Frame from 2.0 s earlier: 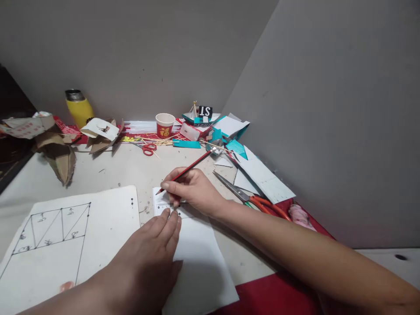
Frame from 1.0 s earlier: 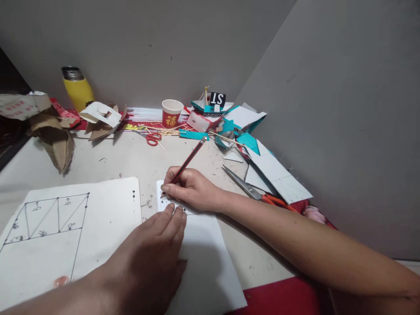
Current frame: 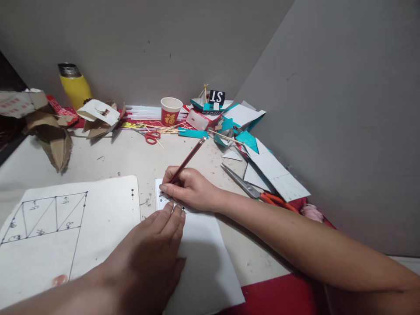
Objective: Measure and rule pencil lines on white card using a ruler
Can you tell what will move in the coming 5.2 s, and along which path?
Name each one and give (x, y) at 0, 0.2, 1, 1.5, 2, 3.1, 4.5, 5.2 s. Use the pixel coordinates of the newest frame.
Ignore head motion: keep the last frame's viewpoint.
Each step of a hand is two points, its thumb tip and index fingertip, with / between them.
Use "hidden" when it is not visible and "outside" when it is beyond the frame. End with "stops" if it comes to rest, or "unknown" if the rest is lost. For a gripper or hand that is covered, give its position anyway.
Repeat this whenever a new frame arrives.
red and black pencil: (184, 164) (184, 164) (186, 164) (254, 187) (268, 173) (241, 173) (242, 172) (254, 226)
small clear plastic ruler: (174, 204) (174, 204) (175, 203) (188, 202) (191, 202) (188, 201) (189, 200) (192, 202)
left hand: (187, 256)/(185, 218) (186, 254)/(185, 219) (186, 254)/(185, 218) (177, 250)/(185, 218) (181, 252)/(193, 215) (192, 259)/(193, 216) stops
right hand: (161, 189)/(166, 191) (161, 188)/(167, 191) (160, 189)/(167, 191) (207, 169)/(198, 171) (222, 184)/(219, 184) (211, 189)/(216, 192) (211, 189)/(216, 193) (230, 215)/(213, 204)

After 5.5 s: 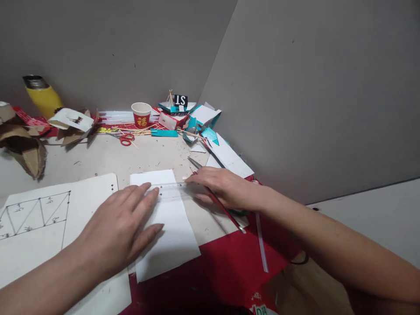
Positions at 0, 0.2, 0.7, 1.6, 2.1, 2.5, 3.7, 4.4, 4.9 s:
red and black pencil: (219, 204) (227, 228) (220, 234) stops
small clear plastic ruler: (167, 192) (166, 216) (166, 224) stops
left hand: (156, 225)/(156, 194) (132, 211)/(139, 197) (147, 273)/(157, 250) (159, 277)/(157, 244) (160, 280)/(159, 244) (162, 279)/(159, 244) (167, 281)/(159, 245) (167, 277)/(158, 244) (161, 276)/(159, 245)
right hand: (198, 197)/(185, 190) (203, 214)/(189, 208) (198, 223)/(184, 217) (200, 225)/(186, 215) stops

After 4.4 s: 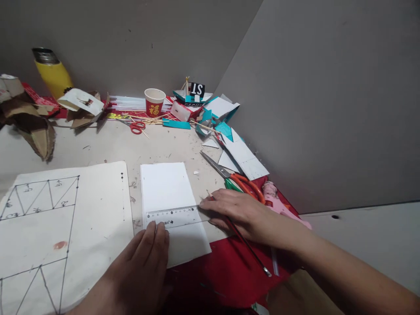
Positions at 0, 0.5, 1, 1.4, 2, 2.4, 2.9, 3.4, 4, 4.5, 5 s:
red and black pencil: (238, 234) (237, 232) (235, 231) (234, 232) (234, 234) (271, 201) (227, 182) stops
left hand: (177, 272)/(167, 237) (171, 270)/(168, 238) (170, 267)/(169, 233) (174, 269)/(169, 234) (174, 270)/(170, 235) stops
right hand: (213, 220)/(198, 209) (212, 218)/(200, 210) (212, 218)/(198, 209) (212, 219)/(198, 210) (211, 219)/(197, 210) (223, 196)/(201, 190) (197, 191)/(203, 199) (197, 194)/(204, 201) stops

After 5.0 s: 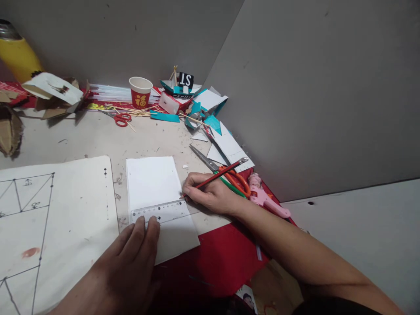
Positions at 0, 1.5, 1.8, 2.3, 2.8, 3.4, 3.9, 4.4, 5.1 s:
red and black pencil: (214, 178) (162, 184) (161, 185) (161, 184) (163, 185) (165, 185) (176, 185) (215, 221) (229, 242)
small clear plastic ruler: (161, 213) (154, 218) (155, 218) (155, 218) (155, 218) (156, 219) (154, 216) (164, 213) (172, 229)
left hand: (160, 267)/(160, 231) (162, 269)/(161, 236) (162, 268)/(161, 235) (163, 269)/(161, 235) (163, 269)/(160, 234) (164, 271)/(161, 234) (163, 269)/(161, 235) (162, 272)/(160, 233) outside/(173, 308)
right hand: (184, 189)/(191, 196) (130, 206)/(143, 207) (129, 207)/(143, 208) (129, 207)/(143, 209) (129, 207)/(143, 210) (130, 207)/(142, 210) (135, 201)/(137, 206) (199, 217)/(184, 202) (214, 226)/(193, 218)

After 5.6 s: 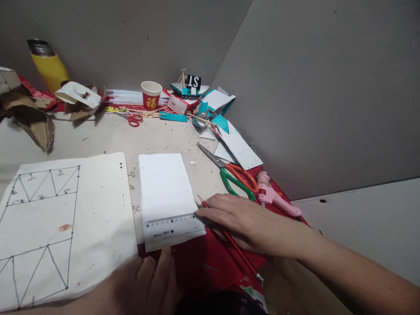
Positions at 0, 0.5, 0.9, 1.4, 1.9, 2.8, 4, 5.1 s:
left hand: (170, 281)/(172, 262) (162, 266)/(170, 246) (164, 265)/(170, 243) (168, 262)/(171, 238) (170, 266)/(172, 239) (162, 271)/(172, 238) (171, 275)/(171, 242) (170, 277)/(172, 243)

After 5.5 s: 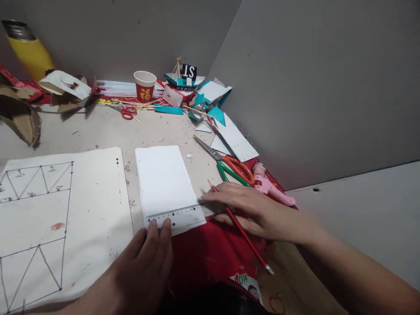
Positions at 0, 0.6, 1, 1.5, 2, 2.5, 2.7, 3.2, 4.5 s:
red and black pencil: (239, 226) (230, 178) (227, 178) (227, 179) (227, 177) (221, 179) (189, 184) (172, 184) (176, 184)
small clear plastic ruler: (176, 219) (175, 218) (175, 219) (175, 219) (175, 219) (174, 218) (167, 221) (170, 222) (170, 223)
left hand: (164, 268)/(170, 238) (174, 263)/(175, 232) (174, 265)/(176, 233) (174, 263)/(177, 233) (175, 263)/(176, 232) (170, 267)/(175, 237) (174, 264)/(175, 235) (171, 266)/(175, 237) (172, 268)/(176, 238)
right hand: (219, 217)/(200, 201) (197, 196)/(203, 198) (197, 198)/(203, 201) (195, 198)/(200, 202) (196, 199)/(202, 201) (184, 204)/(188, 204) (159, 214)/(165, 212) (145, 215)/(154, 214) (146, 215)/(154, 215)

